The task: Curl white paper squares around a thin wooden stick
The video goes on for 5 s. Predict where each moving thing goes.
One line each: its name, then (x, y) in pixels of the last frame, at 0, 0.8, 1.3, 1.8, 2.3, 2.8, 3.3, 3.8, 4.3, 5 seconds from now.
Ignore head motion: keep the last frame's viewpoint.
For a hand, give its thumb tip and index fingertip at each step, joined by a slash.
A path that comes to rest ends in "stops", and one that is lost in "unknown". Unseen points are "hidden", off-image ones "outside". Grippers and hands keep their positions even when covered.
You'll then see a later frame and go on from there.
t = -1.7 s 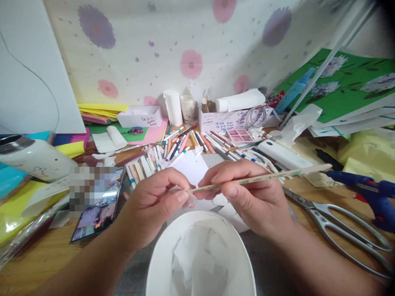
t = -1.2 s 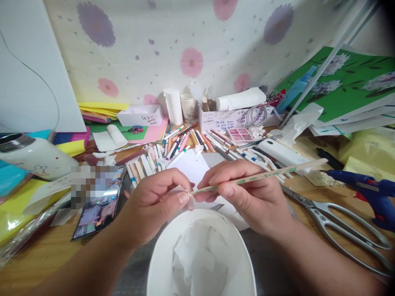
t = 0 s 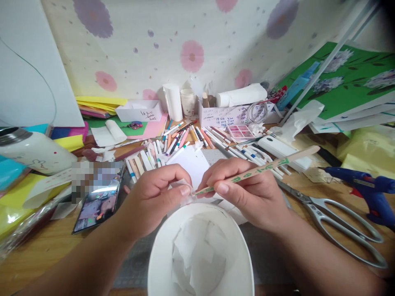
thin wooden stick with green print: (257, 171) (256, 168) (277, 208) (263, 173) (285, 170) (269, 164) (254, 151) (263, 161) (273, 166) (260, 168)
white paper square: (186, 193) (186, 188) (191, 178) (192, 176) (217, 221) hidden hidden hidden hidden hidden
white paper square: hidden hidden hidden hidden hidden (189, 189) (193, 179) (187, 180) (193, 184) (190, 187)
left hand: (189, 186)/(186, 199) (186, 180)/(190, 185) (188, 180)/(186, 189) (185, 176)/(182, 191) (190, 219)/(188, 233) (186, 172)/(186, 176) (190, 175)/(187, 180) (187, 178)/(187, 174) (185, 179)/(188, 182) (187, 181)/(193, 186)
right hand: (212, 188)/(210, 195) (210, 183)/(210, 194) (209, 191)/(200, 196) (209, 175)/(208, 184) (257, 210)/(259, 216) (241, 196)/(243, 204) (222, 162)/(221, 170) (224, 167)/(216, 169) (222, 173)/(218, 179) (214, 178)/(212, 188)

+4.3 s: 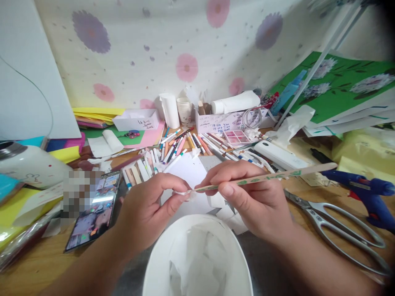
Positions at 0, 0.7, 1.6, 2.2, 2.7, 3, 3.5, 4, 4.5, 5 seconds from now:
thin wooden stick with green print: (264, 178) (253, 179) (225, 165) (240, 161) (242, 165) (246, 166) (247, 168) (244, 170) (244, 165) (240, 169)
white paper square: hidden hidden hidden (193, 181) (190, 182) (192, 182) (191, 184) (190, 185) (189, 183) (192, 189)
left hand: (182, 190)/(184, 194) (183, 192)/(189, 198) (195, 202)/(196, 194) (192, 184)/(180, 190) (189, 185)/(179, 193) (190, 186)/(181, 194) (194, 186)/(194, 189) (192, 186)/(194, 190) (187, 182)/(183, 196) (193, 194)/(194, 178)
right hand: (216, 186)/(212, 191) (208, 190)/(207, 200) (208, 180)/(210, 185) (216, 162)/(212, 172) (216, 169)/(214, 177) (215, 172)/(214, 180) (214, 174)/(211, 181) (212, 175)/(210, 182) (213, 169)/(211, 177) (213, 175)/(211, 181)

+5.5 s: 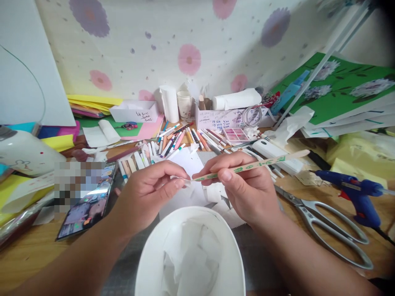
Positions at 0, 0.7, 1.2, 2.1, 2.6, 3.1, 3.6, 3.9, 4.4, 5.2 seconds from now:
thin wooden stick with green print: (250, 166) (254, 171) (254, 170) (251, 170) (251, 169) (250, 169) (251, 168) (259, 172) (256, 183) (276, 175)
white paper square: (185, 181) (187, 188) (187, 189) (186, 189) (187, 189) (189, 190) (189, 189) (183, 181) (182, 180) (172, 176)
left hand: (186, 180)/(188, 185) (181, 181)/(187, 188) (183, 181)/(187, 188) (184, 180)/(186, 188) (185, 181)/(186, 188) (184, 182)/(184, 186) (177, 176)/(174, 172) (171, 176)/(172, 197) (178, 180)/(177, 199) (168, 176)/(159, 191)
right hand: (219, 172)/(215, 175) (211, 181)/(207, 182) (211, 177)/(207, 182) (212, 178)/(206, 184) (210, 177)/(206, 185) (208, 177)/(205, 185) (213, 175)/(209, 184) (214, 177)/(208, 182) (203, 187)/(199, 192) (256, 193)/(251, 205)

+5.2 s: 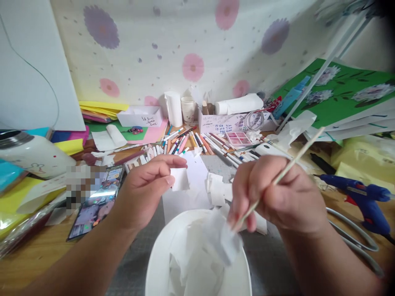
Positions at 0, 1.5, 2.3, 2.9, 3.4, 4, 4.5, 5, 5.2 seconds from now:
thin wooden stick with green print: (280, 178) (267, 178) (268, 178) (268, 178) (269, 178) (271, 193) (259, 167) (252, 217) (256, 179)
white paper square: (179, 179) (187, 186) (188, 187) (188, 188) (190, 185) (191, 185) (191, 188) (181, 173) (178, 179)
left hand: (175, 179)/(166, 194) (191, 189)/(191, 180) (195, 192)/(189, 184) (194, 192)/(189, 183) (195, 189)/(192, 179) (188, 186)/(181, 204) (184, 184)/(182, 199) (177, 173)/(175, 186) (178, 179)/(171, 194)
right hand: (261, 196)/(257, 206) (222, 189)/(215, 190) (220, 187)/(216, 191) (221, 187)/(212, 193) (218, 187)/(209, 191) (209, 195)/(205, 201) (224, 172)/(217, 178) (224, 260)/(231, 269) (218, 205)/(213, 212)

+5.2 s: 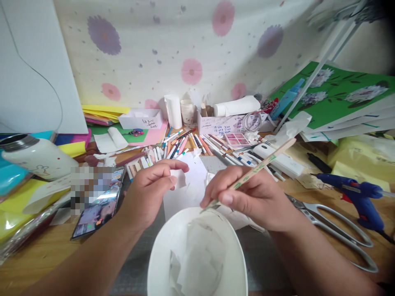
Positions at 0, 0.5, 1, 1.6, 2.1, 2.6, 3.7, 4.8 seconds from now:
thin wooden stick with green print: (248, 176) (244, 172) (254, 167) (263, 177) (263, 179) (259, 176) (262, 179) (256, 180)
white paper square: (178, 178) (184, 189) (187, 183) (185, 183) (185, 184) (184, 184) (184, 184) (183, 179)
left hand: (177, 179)/(170, 193) (182, 187)/(175, 203) (189, 188)/(181, 192) (195, 190)/(183, 181) (197, 190)/(183, 181) (196, 189)/(183, 182) (195, 190)/(183, 181) (192, 186)/(183, 172)
right hand: (213, 201)/(210, 208) (210, 187)/(205, 190) (220, 176)/(215, 176) (216, 187)/(212, 190) (214, 191)/(210, 195) (215, 189)/(211, 193) (213, 190)/(208, 193) (208, 192)/(205, 195)

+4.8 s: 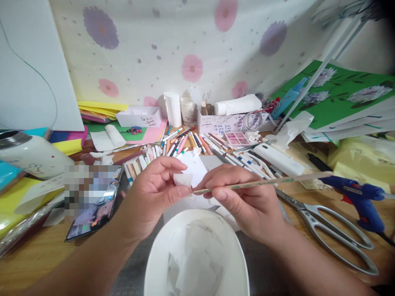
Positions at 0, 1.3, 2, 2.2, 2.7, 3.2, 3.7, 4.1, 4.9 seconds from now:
thin wooden stick with green print: (262, 183) (257, 177) (260, 179) (256, 174) (258, 174) (250, 178) (246, 170) (269, 179) (248, 160)
white paper square: (183, 180) (190, 181) (197, 184) (198, 182) (199, 183) (197, 192) (192, 190) (184, 193) hidden
left hand: (192, 187)/(182, 172) (182, 179)/(178, 170) (187, 185)/(189, 193) (189, 185)/(191, 193) (187, 185)/(192, 194) (193, 190)/(191, 197) (180, 181)/(180, 193) (178, 186)/(173, 201) (190, 192)/(192, 182)
right hand: (210, 194)/(206, 198) (210, 187)/(205, 197) (210, 185)/(207, 193) (211, 182)/(207, 191) (212, 181)/(207, 192) (205, 185)/(203, 196) (217, 182)/(212, 191) (253, 203)/(250, 209) (226, 167)/(224, 174)

